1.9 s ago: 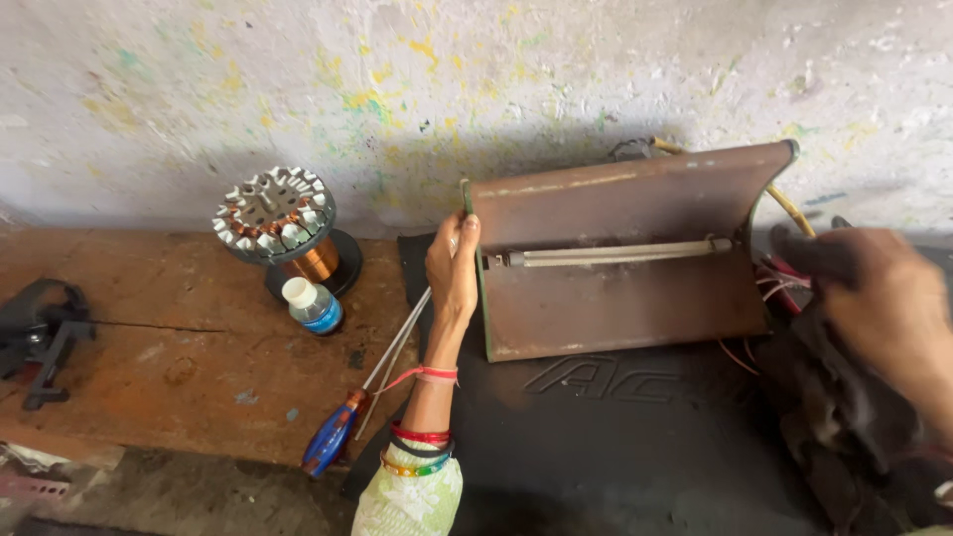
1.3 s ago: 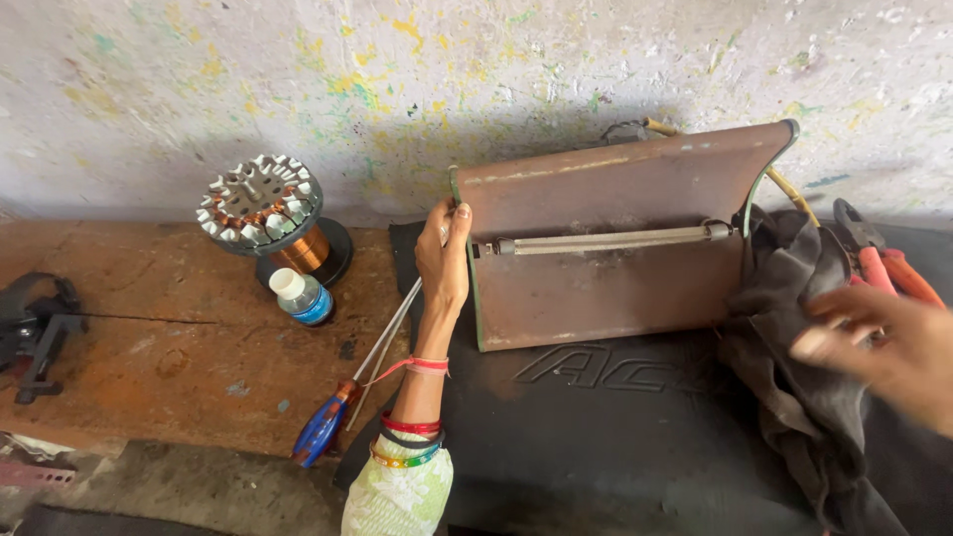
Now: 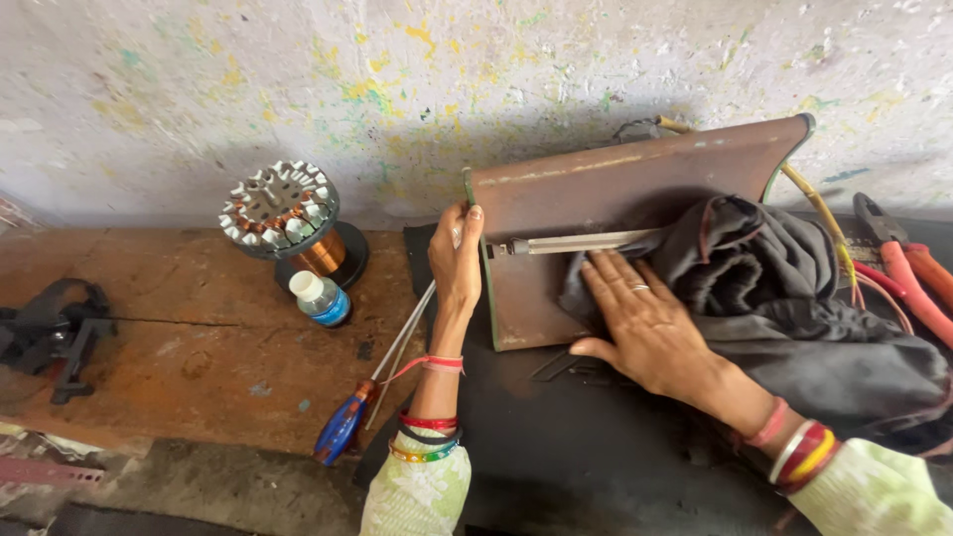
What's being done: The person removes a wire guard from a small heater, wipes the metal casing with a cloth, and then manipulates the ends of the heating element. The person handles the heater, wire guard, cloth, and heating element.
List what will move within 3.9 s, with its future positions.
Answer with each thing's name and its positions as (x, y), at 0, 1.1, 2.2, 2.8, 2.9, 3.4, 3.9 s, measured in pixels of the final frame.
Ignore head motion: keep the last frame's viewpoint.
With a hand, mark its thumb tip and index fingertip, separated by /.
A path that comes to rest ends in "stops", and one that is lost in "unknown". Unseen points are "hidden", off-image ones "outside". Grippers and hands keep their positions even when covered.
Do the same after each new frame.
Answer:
dark grey cloth: (782, 313) (798, 319) (838, 349) (855, 325) stops
left hand: (478, 200)/(470, 190) (497, 205)/(467, 186) (477, 209)/(477, 220) (497, 236)/(498, 237) (498, 236)/(499, 237) (490, 233)/(493, 237) (495, 242)/(495, 258)
right hand: (572, 351)/(591, 263) (578, 343)/(573, 278) (768, 183)/(780, 176) (739, 217)/(732, 203) (740, 218)/(733, 204) (745, 217)/(738, 206) (750, 212)/(734, 215)

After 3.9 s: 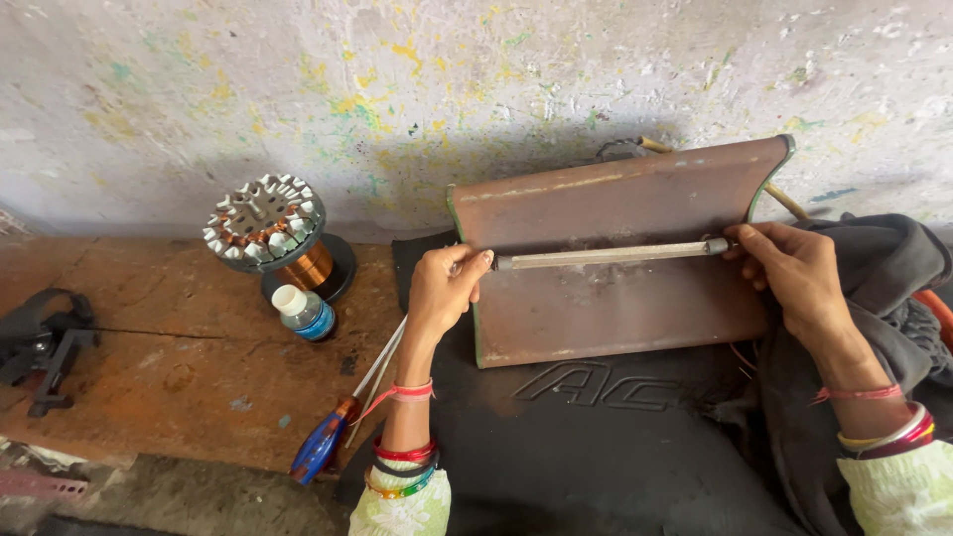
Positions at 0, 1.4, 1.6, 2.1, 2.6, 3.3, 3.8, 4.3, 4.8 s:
right hand: (742, 228)/(727, 231) (734, 244)/(728, 235) (734, 253)/(728, 231) (737, 237)/(727, 249) (741, 234)/(730, 245) (735, 234)/(724, 251) (748, 230)/(739, 232) (741, 241)/(742, 228) (742, 248)/(738, 233)

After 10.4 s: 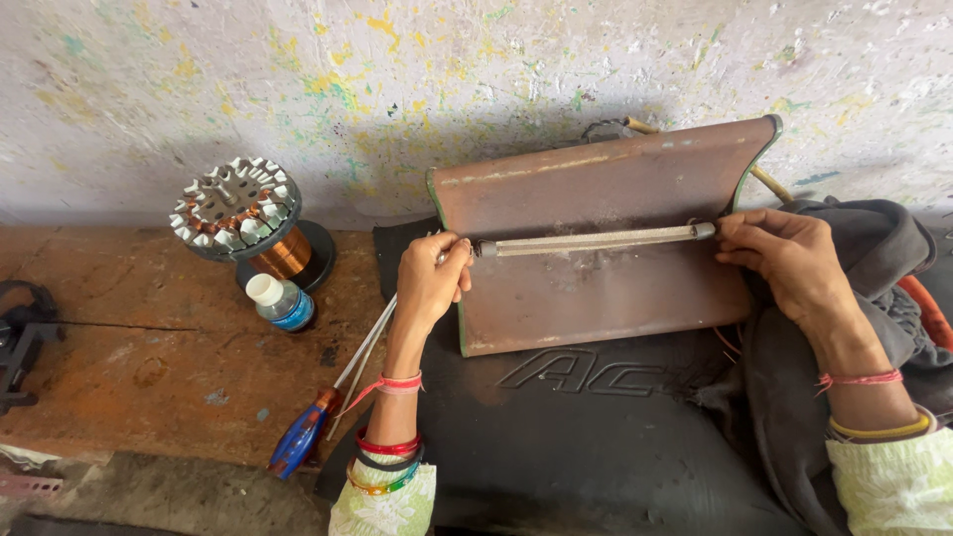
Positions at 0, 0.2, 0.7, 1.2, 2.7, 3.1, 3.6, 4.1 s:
left hand: (466, 241)/(471, 264) (468, 241)/(471, 264) (466, 242)/(471, 264) (466, 243)/(469, 265) (460, 244)/(467, 257) (473, 260)/(469, 248) (468, 241)/(471, 263) (476, 266)/(468, 243)
right hand: (734, 223)/(723, 221) (741, 213)/(723, 220) (732, 225)/(725, 212) (753, 229)/(741, 210) (728, 226)/(727, 225) stops

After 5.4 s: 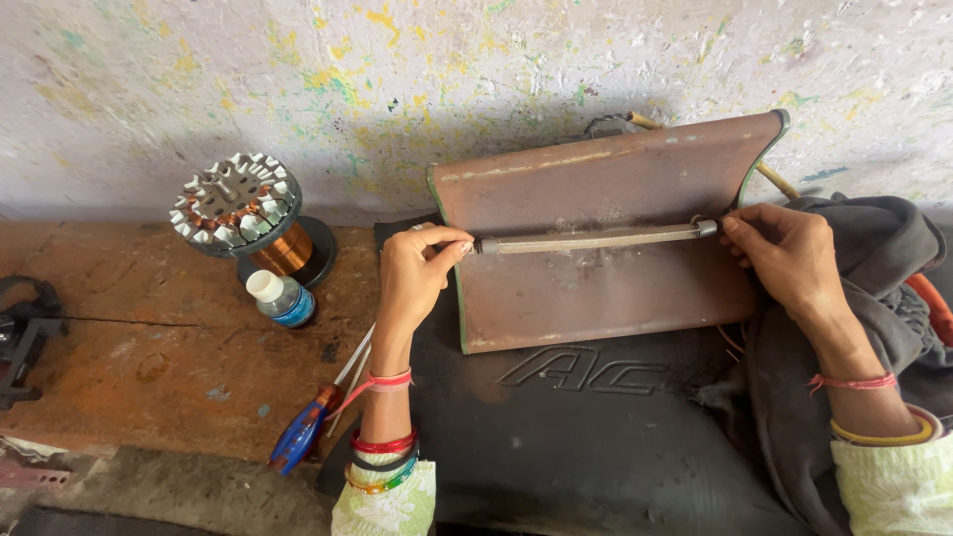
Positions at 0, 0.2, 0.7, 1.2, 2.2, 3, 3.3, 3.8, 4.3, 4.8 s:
left hand: (467, 243)/(471, 237) (465, 256)/(467, 242) (463, 245)/(467, 253) (464, 238)/(471, 265) (472, 244)/(473, 249) (472, 241)/(479, 246) (470, 228)/(478, 238) stops
right hand: (731, 221)/(725, 221) (730, 221)/(725, 221) (727, 221)/(726, 215) (729, 222)/(730, 211) (734, 223)/(735, 216) (683, 224)/(679, 208) (515, 252)/(505, 227) (493, 258)/(488, 238) stops

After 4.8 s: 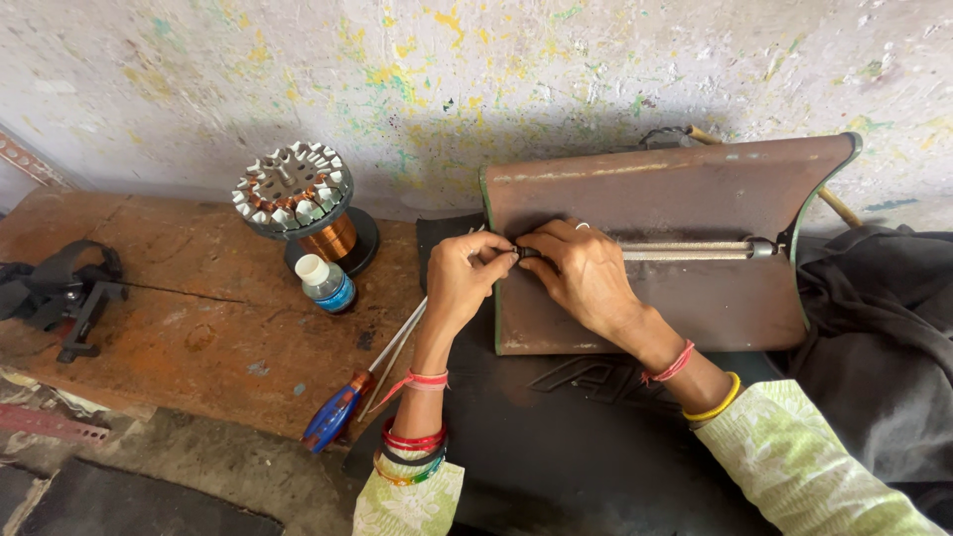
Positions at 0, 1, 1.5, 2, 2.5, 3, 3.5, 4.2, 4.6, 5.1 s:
left hand: (513, 254)/(512, 246) (511, 243)/(514, 266) (512, 256)/(510, 247) (506, 244)/(508, 264) (513, 255)/(514, 244) (502, 239)/(504, 254) (506, 240)/(517, 267) (514, 258)/(508, 253) stops

